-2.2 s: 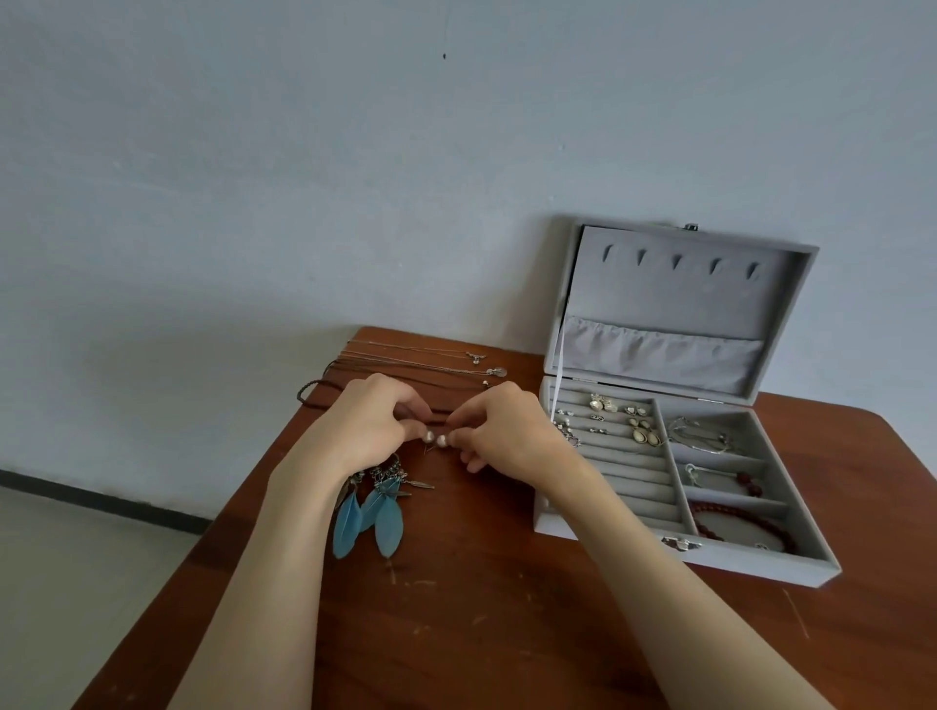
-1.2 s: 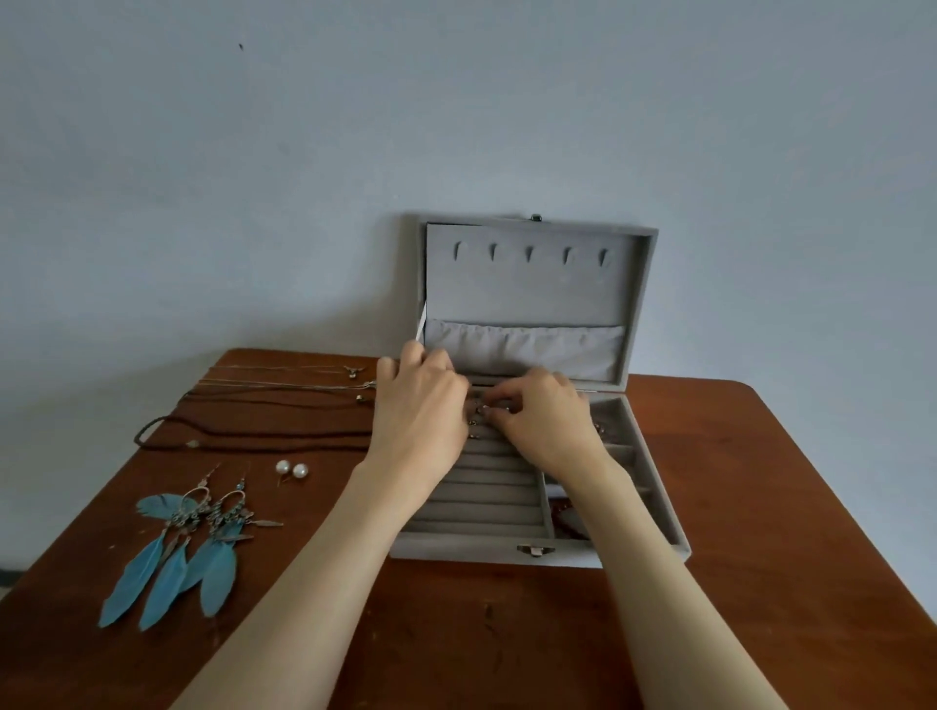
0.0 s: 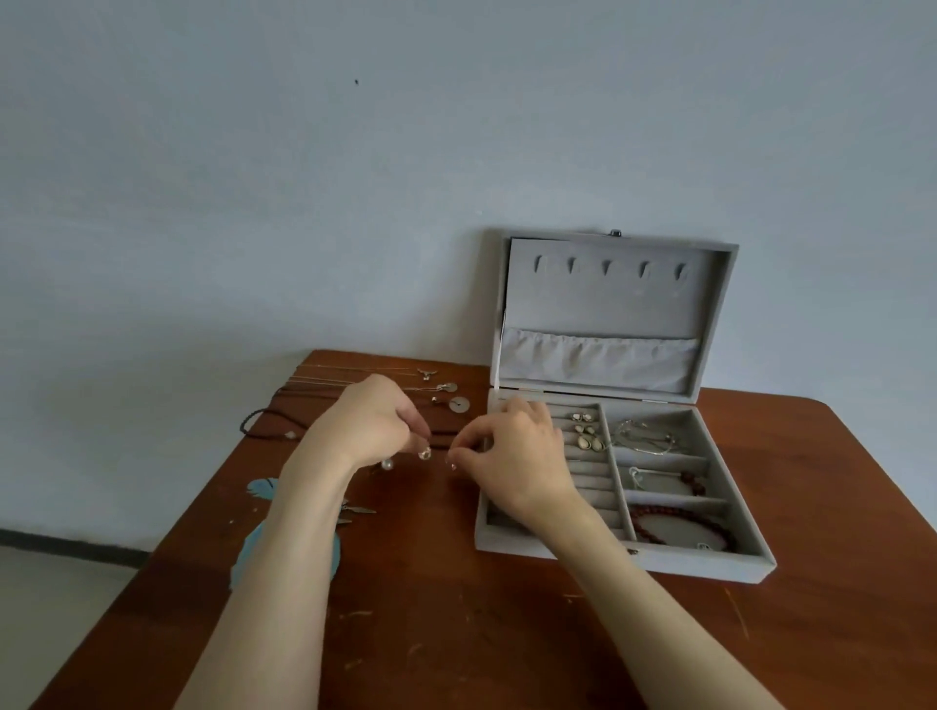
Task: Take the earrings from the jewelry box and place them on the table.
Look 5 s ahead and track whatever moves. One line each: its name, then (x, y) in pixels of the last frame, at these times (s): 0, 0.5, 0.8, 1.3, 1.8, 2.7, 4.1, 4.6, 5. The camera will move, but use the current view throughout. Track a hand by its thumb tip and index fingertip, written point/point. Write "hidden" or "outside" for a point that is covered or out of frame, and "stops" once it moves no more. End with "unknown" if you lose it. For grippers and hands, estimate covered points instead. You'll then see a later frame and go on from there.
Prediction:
round silver earring: (577, 417) (577, 417) hidden hidden hidden (508, 376) hidden hidden hidden
round silver earring: (587, 417) (587, 417) hidden hidden hidden (538, 401) hidden hidden hidden
left hand: (430, 444)/(437, 434) (440, 456)/(448, 446) (454, 420)/(459, 398) (573, 396)/(577, 388) (575, 405)/(574, 401) (510, 368)/(509, 361) (506, 396)/(519, 372) (507, 404)/(510, 399) (508, 407)/(510, 404)
right hand: (445, 442)/(446, 441) (449, 440)/(446, 436) (508, 379)/(504, 400) (604, 411)/(577, 405) (588, 418)/(590, 422) (533, 392)/(536, 404) (566, 400)/(551, 402) (524, 412)/(498, 406) (522, 405)/(515, 412)

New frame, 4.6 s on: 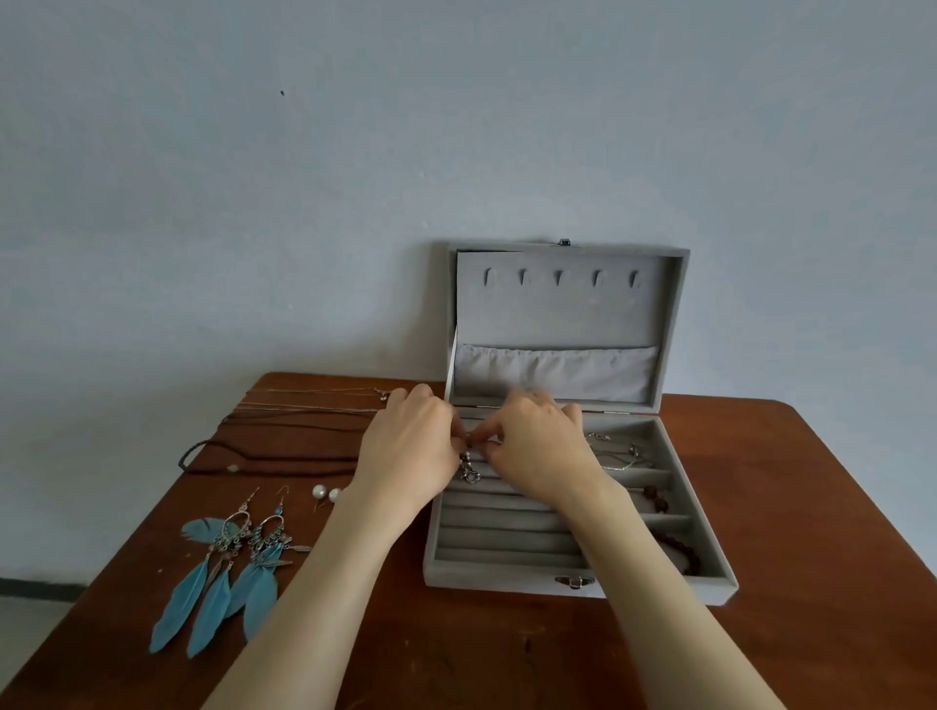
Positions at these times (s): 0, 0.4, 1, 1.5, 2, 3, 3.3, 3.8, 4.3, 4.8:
small silver stud earring: hidden hidden hidden (377, 461) (328, 527) hidden hidden hidden hidden hidden
left hand: (463, 424)/(468, 417) (465, 427)/(468, 423) (469, 429)/(472, 429) (391, 443)/(395, 450) (357, 496)/(360, 502) (490, 418)/(499, 400) (500, 432)/(509, 413) (501, 435)/(503, 421) (500, 433)/(499, 426) (501, 432)/(500, 430)
right hand: (481, 432)/(455, 426) (480, 424)/(475, 430) (479, 424)/(478, 430) (472, 425)/(472, 437) (364, 499)/(375, 497) (515, 417)/(499, 424) (517, 423)/(497, 426) (509, 427)/(504, 435) (501, 426)/(502, 438) (495, 435)/(501, 445)

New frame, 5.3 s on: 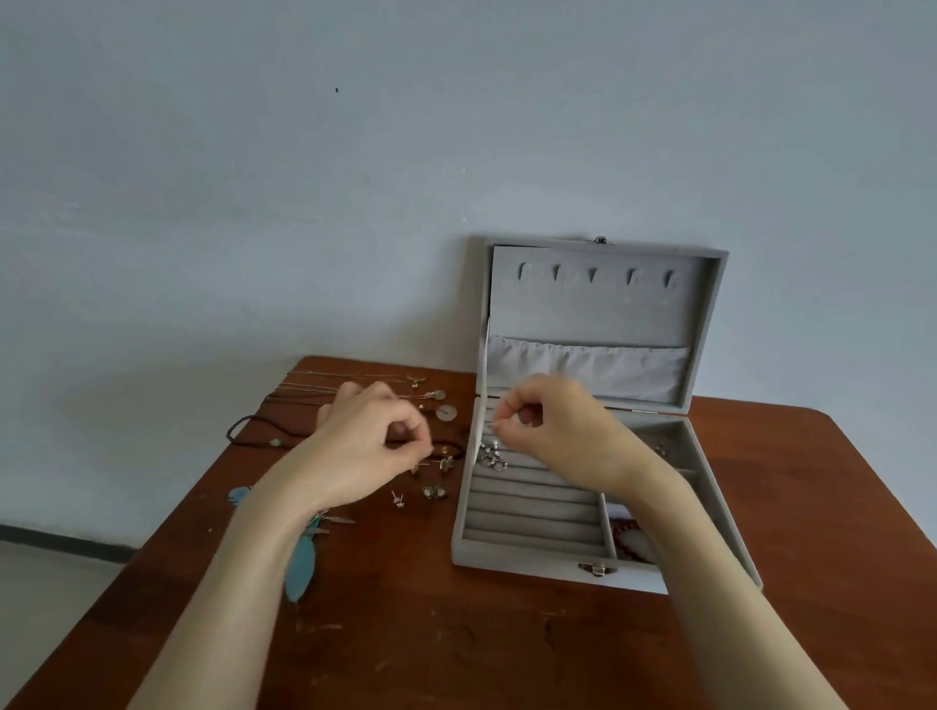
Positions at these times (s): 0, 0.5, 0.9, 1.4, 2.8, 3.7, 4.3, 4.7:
small beaded earring: (432, 448) (360, 505) (361, 504) hidden hidden hidden hidden hidden
small beaded earring: (490, 425) (422, 471) (371, 506) hidden hidden hidden hidden hidden
cream teardrop earring: (564, 450) (564, 450) (564, 450) (564, 450) (572, 454) (409, 558) (412, 552) (414, 549)
cream teardrop earring: (571, 454) (571, 454) (571, 454) (571, 454) (584, 456) (435, 560) (437, 536) (437, 536)
left hand: (439, 442)/(435, 452) (375, 488)/(368, 496) (369, 481)/(372, 480) (542, 420)/(551, 407) (581, 438)/(566, 436) (402, 548)/(406, 554) (430, 526)/(431, 535) (414, 529)/(413, 544)
right hand: (487, 421)/(491, 434) (367, 487)/(370, 499) (367, 486)/(366, 488) (587, 421)/(570, 421) (578, 425)/(573, 434) (423, 528)/(418, 531) (453, 474)/(450, 488) (501, 458)/(502, 485)

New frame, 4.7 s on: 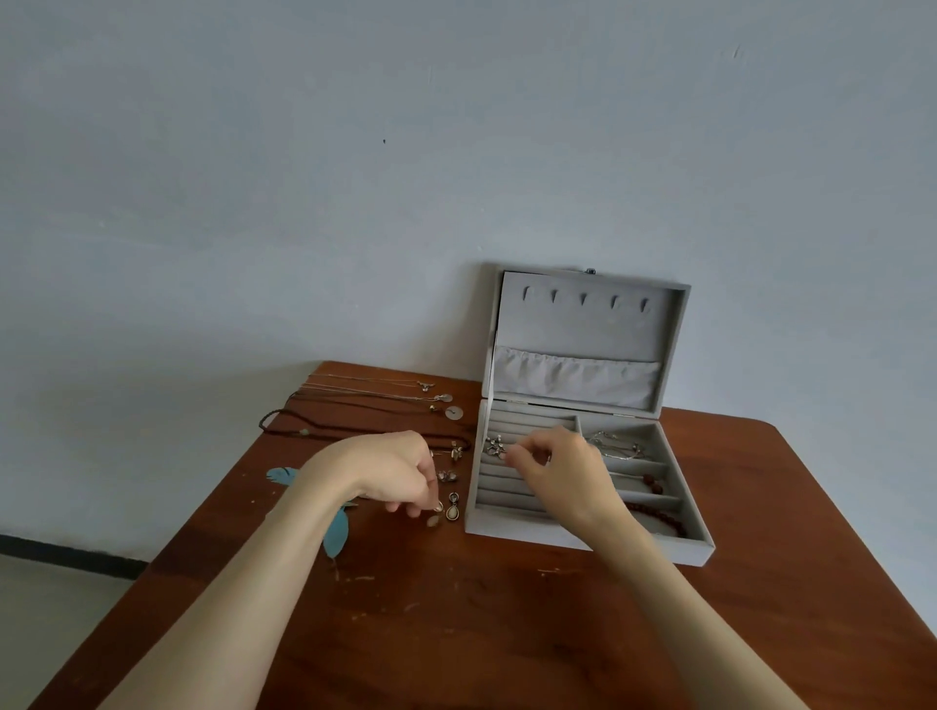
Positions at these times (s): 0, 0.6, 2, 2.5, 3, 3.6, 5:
silver ring dangle earring: (490, 445) (490, 445) (490, 445) (495, 452) (505, 427) (488, 417) (406, 516)
silver ring dangle earring: (499, 449) (499, 449) (553, 426) (558, 424) (553, 429) (537, 435) (422, 516)
left hand: (435, 501)/(435, 512) (481, 435)/(484, 436) (478, 438)/(491, 438) (486, 432)/(494, 426) (494, 412)/(504, 405) (482, 407)/(487, 408) (418, 483)/(420, 474)
right hand: (508, 445)/(508, 466) (535, 437)/(522, 435) (549, 399)/(543, 407) (553, 399)/(549, 405) (547, 405)/(543, 411) (529, 409)/(523, 413) (438, 460)/(431, 463)

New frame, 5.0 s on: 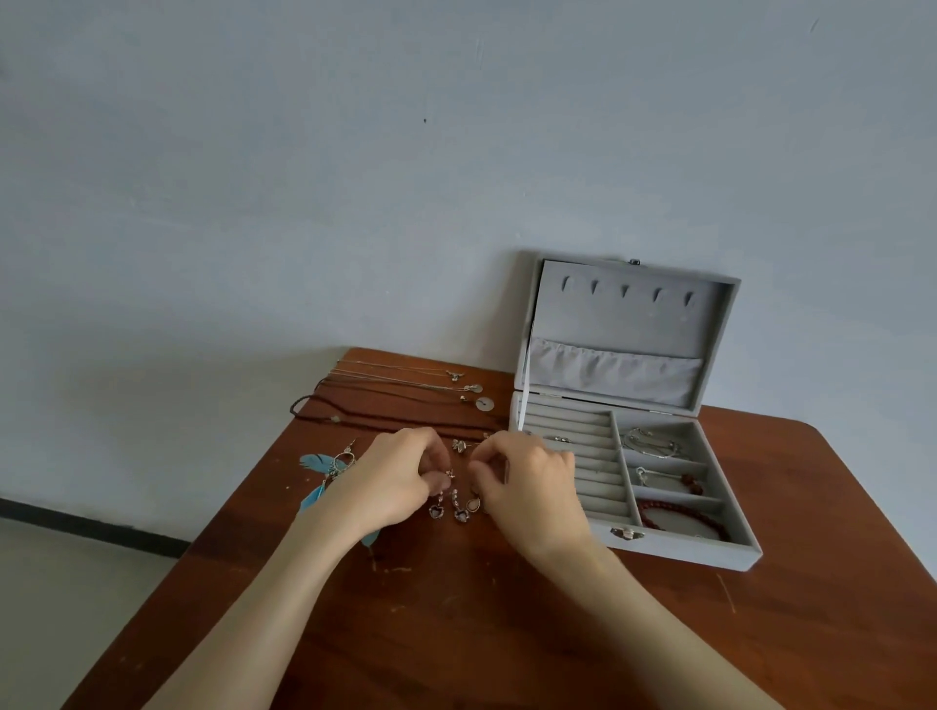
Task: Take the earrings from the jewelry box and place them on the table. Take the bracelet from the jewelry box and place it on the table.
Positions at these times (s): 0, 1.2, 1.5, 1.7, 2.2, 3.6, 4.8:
small crystal earring: hidden hidden hidden hidden (549, 443) (413, 505) (413, 505)
small crystal earring: (561, 439) (561, 439) (564, 440) (567, 440) (573, 441) (457, 518) hidden
silver charm bracelet: (650, 442) hidden hidden hidden hidden hidden (687, 432)
left hand: (452, 475)/(454, 466) (570, 434)/(562, 430) (563, 431)/(553, 428) (561, 431)/(554, 426) (554, 440)/(555, 446) (417, 481)/(422, 476) (685, 422)/(693, 418)
right hand: (475, 452)/(467, 455) (568, 424)/(566, 424) (574, 423)/(560, 421) (578, 426)/(565, 428) (570, 428)/(569, 433) (437, 470)/(430, 467) (700, 387)/(690, 394)

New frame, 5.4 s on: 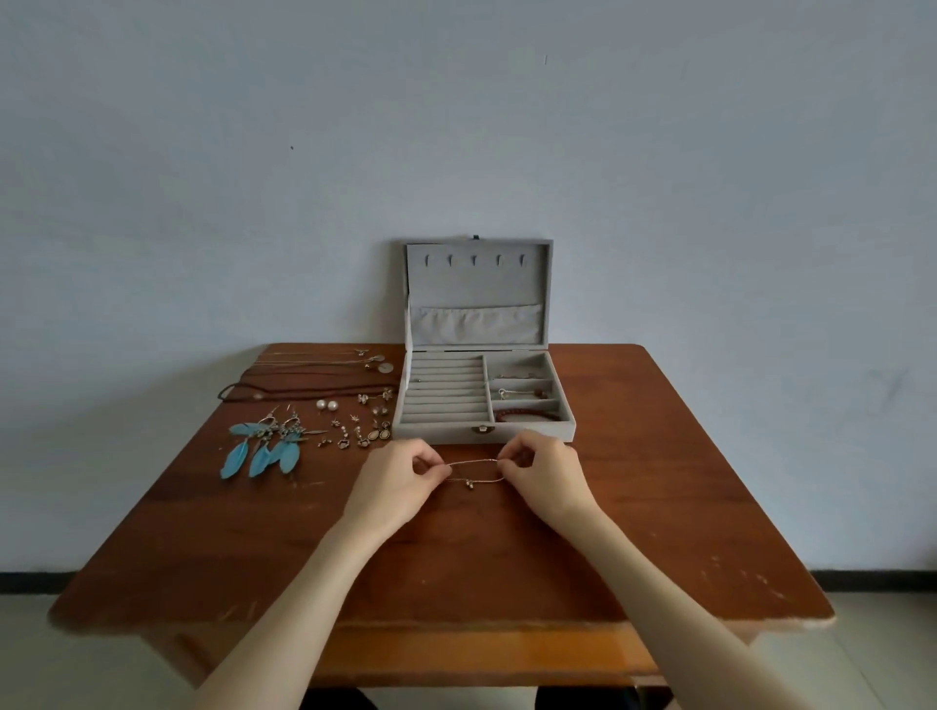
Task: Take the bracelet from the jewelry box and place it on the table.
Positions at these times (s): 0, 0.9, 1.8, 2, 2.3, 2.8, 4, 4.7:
thin silver chain bracelet: (517, 376) (507, 375) (500, 361) (505, 404) (517, 417) (465, 457) (538, 457) (552, 471)
left hand: (450, 461)/(448, 465) (474, 389)/(471, 383) (481, 356)/(476, 338) (493, 375)/(499, 361) (489, 389)/(496, 390) (446, 436)/(451, 442) (507, 438)/(513, 447) (500, 393)/(493, 378)
right hand: (502, 459)/(498, 461) (522, 362)/(510, 366) (487, 337)/(489, 344) (491, 364)/(491, 373) (505, 393)/(500, 399) (482, 462)/(477, 472) (568, 453)/(569, 467) (538, 374)/(538, 382)

